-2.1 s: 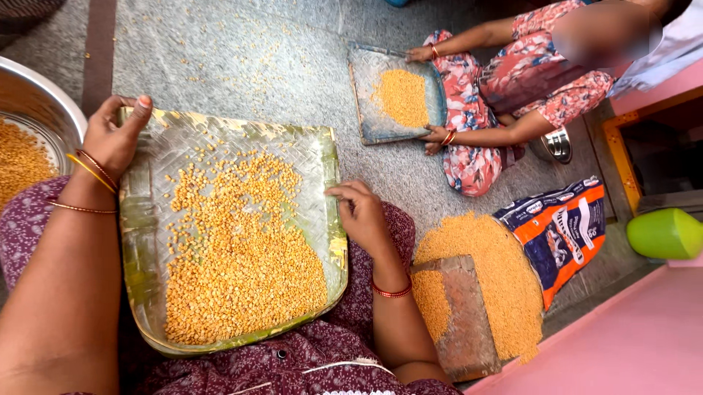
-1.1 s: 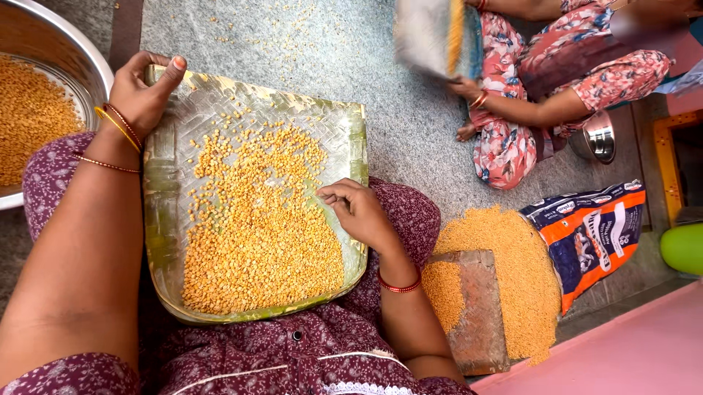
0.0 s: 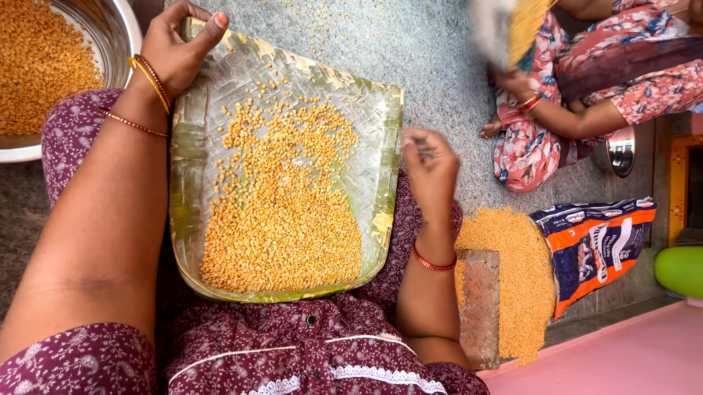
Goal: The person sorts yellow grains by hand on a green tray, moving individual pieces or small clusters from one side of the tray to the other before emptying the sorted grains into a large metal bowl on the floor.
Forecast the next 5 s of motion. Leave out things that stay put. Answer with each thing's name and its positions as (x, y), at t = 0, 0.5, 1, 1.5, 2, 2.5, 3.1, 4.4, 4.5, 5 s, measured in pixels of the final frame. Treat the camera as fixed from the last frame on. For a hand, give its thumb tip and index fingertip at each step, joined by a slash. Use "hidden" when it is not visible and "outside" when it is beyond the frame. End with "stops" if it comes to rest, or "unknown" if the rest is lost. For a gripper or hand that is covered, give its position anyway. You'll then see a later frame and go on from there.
green woven winnowing tray: (283, 176) (284, 176) (284, 176) (284, 177) (291, 174) (290, 172) (293, 156) (294, 130) (292, 126) (287, 108)
left hand: (224, 22)/(211, 27) (226, 23)/(213, 29) (222, 25)/(214, 24) (229, 23)/(214, 31) (232, 25)/(218, 30) (236, 19)/(223, 23) (242, 26)/(227, 31) (240, 4)/(230, 15) stops
right hand: (402, 142)/(400, 135) (332, 190)/(313, 188) (322, 185)/(301, 179) (367, 151)/(359, 139) (301, 185)/(298, 178) (284, 183)/(284, 177) (317, 160)/(313, 153) (342, 108)/(343, 97) (343, 103)/(347, 92) (311, 101)/(322, 91)

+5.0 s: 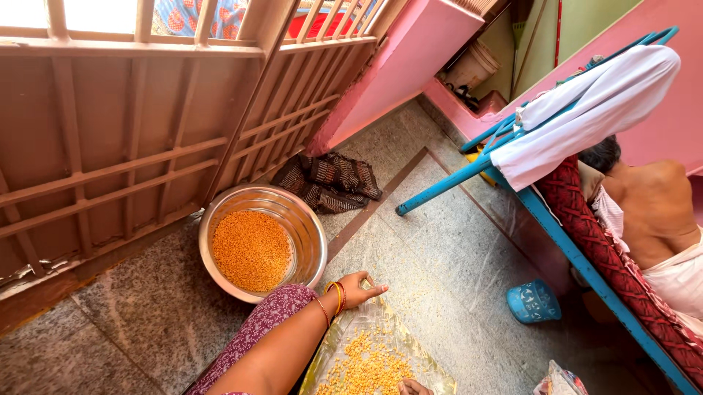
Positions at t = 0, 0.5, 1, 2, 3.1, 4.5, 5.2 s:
green woven winnowing tray: (376, 360) (373, 362) (366, 388) outside outside stops
right hand: (390, 364)/(398, 361) (395, 372)/(399, 369) outside/(364, 389) (448, 376)/(445, 366) outside/(399, 382) (406, 391)/(408, 387) (413, 378)/(412, 373)

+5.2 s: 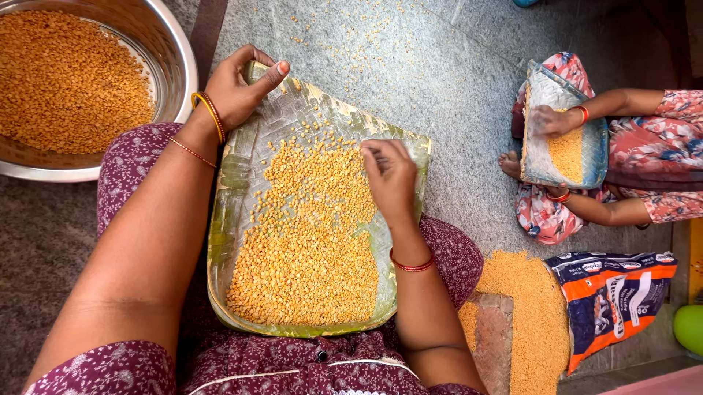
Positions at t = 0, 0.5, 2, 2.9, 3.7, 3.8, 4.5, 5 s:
left hand: (288, 70)/(271, 72) (288, 69)/(271, 71) (281, 67)/(266, 69) (287, 70)/(271, 73) (275, 66)/(261, 68) (274, 67)/(260, 69) (269, 67)/(257, 69) (265, 69)/(254, 70)
right hand: (363, 151)/(361, 146) (353, 161)/(353, 156) (348, 183)/(338, 175) (315, 210)/(316, 208) (369, 187)/(366, 186) (364, 197)/(361, 192) (392, 178)/(380, 168) (347, 258)/(336, 256)

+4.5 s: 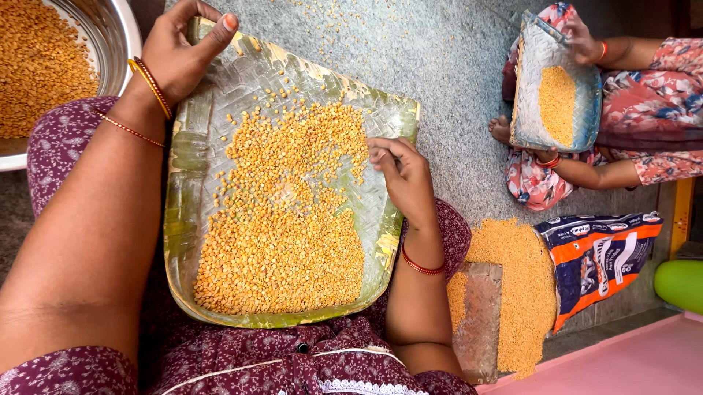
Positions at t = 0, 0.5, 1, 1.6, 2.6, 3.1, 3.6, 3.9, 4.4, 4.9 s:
left hand: (234, 25)/(222, 27) (230, 27)/(219, 29) (230, 23)/(219, 26) (234, 24)/(222, 28) (238, 20)/(226, 26) (245, 26)/(232, 30) (232, 19)/(224, 22) (235, 19)/(224, 28) (240, 19)/(226, 26) (246, 34)/(224, 25)
right hand: (379, 151)/(366, 140) (333, 237)/(322, 236) (370, 157)/(363, 149) (325, 182)/(322, 183) (348, 168)/(344, 164) (325, 199)/(326, 202) (415, 161)/(410, 150) (370, 176)/(361, 171) (295, 179)/(279, 175) (297, 141)/(287, 125)

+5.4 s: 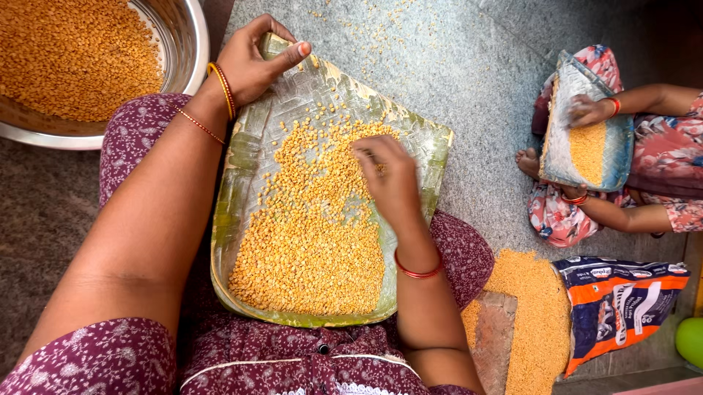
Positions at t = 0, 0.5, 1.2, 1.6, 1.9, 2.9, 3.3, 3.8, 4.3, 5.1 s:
right hand: (353, 153)/(351, 149) (389, 164)/(387, 143) (370, 172)/(369, 145) (438, 191)/(442, 169) (323, 145)/(321, 139) (310, 169)/(310, 165) (303, 169)/(306, 168) (443, 115)/(449, 96) (343, 140)/(345, 139) (366, 132)/(368, 131)

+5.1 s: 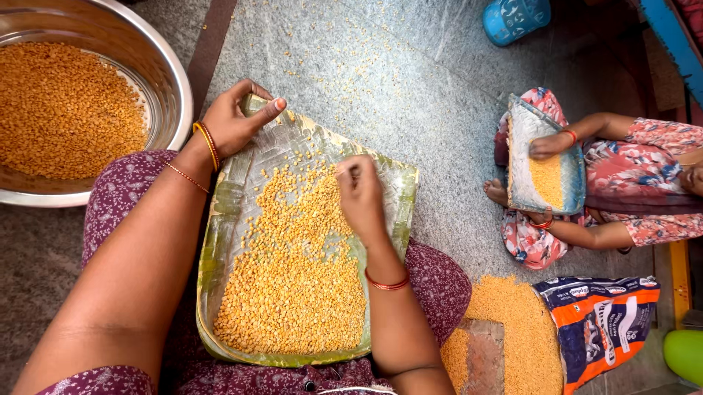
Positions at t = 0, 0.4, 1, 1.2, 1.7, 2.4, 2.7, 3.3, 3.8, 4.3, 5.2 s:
left hand: (285, 106)/(268, 102) (285, 105)/(269, 101) (280, 106)/(265, 103) (279, 103)/(264, 102) (278, 104)/(263, 103) (271, 102)/(257, 100) (271, 102)/(257, 100) (271, 101)/(258, 100) (272, 102)/(258, 102) (276, 106)/(260, 102) (264, 100)/(250, 98)
right hand: (340, 169)/(340, 169) (320, 177)/(319, 171) (414, 149)/(416, 136) (376, 165)/(370, 162) (359, 191)/(345, 179) (377, 182)/(373, 166) (374, 180)/(371, 167) (373, 178)/(368, 164) (321, 195)/(317, 188) (316, 189)/(318, 189) (364, 219)/(352, 215)

